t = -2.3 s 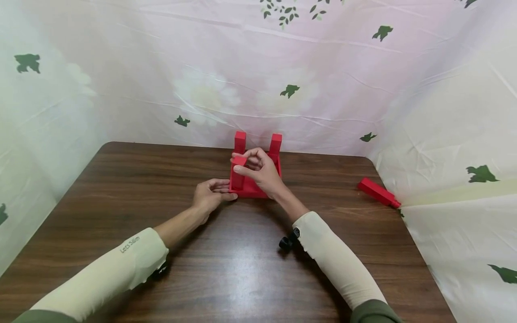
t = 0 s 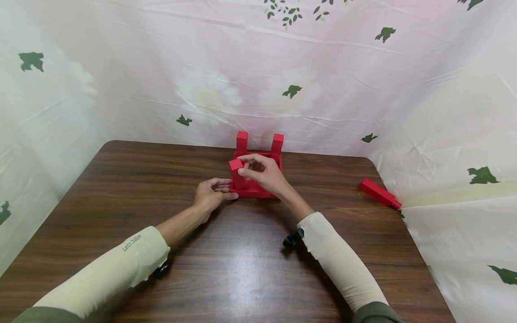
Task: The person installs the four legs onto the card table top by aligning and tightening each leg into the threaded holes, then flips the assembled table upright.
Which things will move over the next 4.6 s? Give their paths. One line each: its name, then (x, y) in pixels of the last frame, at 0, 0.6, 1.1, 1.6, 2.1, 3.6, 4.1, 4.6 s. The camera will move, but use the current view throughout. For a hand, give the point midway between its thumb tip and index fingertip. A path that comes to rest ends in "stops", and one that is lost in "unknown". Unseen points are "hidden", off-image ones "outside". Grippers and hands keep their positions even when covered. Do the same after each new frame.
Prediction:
left hand: (238, 188) (239, 188) (238, 188) (235, 187) (227, 187) (253, 203) (264, 205) (270, 206)
right hand: (242, 166) (243, 162) (241, 167) (254, 163) (280, 166) (346, 170) (362, 175) (368, 182)

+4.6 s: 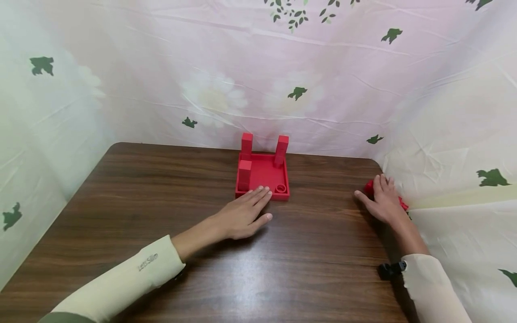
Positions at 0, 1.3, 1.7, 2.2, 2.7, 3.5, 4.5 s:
red table leg: (386, 195) (356, 185) (352, 183) (349, 182) (344, 178) (330, 176) (302, 171)
right hand: (374, 183) (342, 180) (346, 178) (344, 177) (340, 171) (331, 164) (306, 158)

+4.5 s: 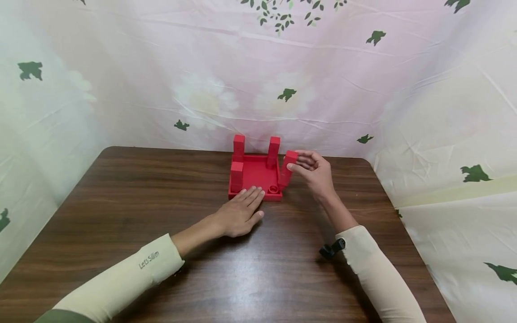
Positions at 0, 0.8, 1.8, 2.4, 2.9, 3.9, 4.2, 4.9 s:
red table leg: (287, 170) (277, 175) stops
right hand: (297, 158) (285, 167) (281, 164) (283, 161) (281, 163) (285, 168) (282, 163) (282, 165)

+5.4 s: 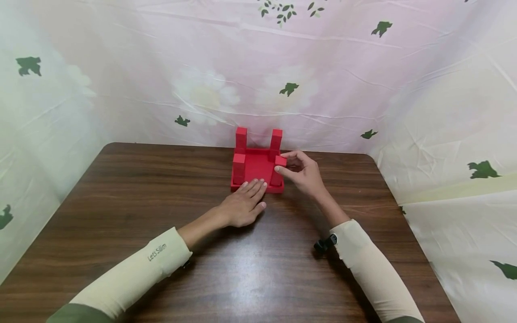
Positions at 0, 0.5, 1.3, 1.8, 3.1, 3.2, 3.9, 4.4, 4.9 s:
red table leg: (238, 170) (238, 170) (238, 170) (238, 170) (236, 172) (236, 171) (236, 161) (236, 148) (237, 139)
red table leg: (278, 170) (278, 170) (278, 171) (278, 171) (277, 173) (277, 172) (279, 162) (280, 149) (279, 140)
right hand: (283, 163) (284, 161) (302, 162) (301, 168) (292, 178) (293, 178) (298, 177) (300, 170) (301, 164)

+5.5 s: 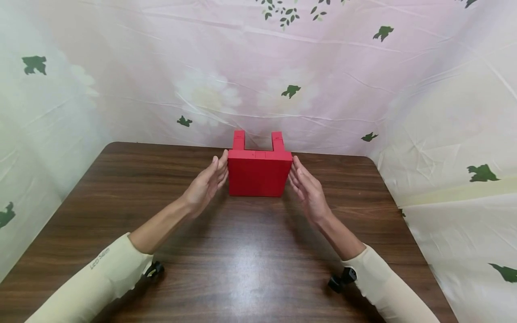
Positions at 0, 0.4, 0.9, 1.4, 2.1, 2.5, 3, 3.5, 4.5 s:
red square table top: (258, 174) (259, 173) (258, 173) (259, 174) (259, 173) (259, 168) (259, 161) stops
left hand: (225, 154) (226, 154) (228, 160) (235, 176) (239, 173) (242, 162) (245, 151) stops
right hand: (301, 163) (299, 164) (295, 172) (289, 180) (285, 176) (287, 162) (287, 152) stops

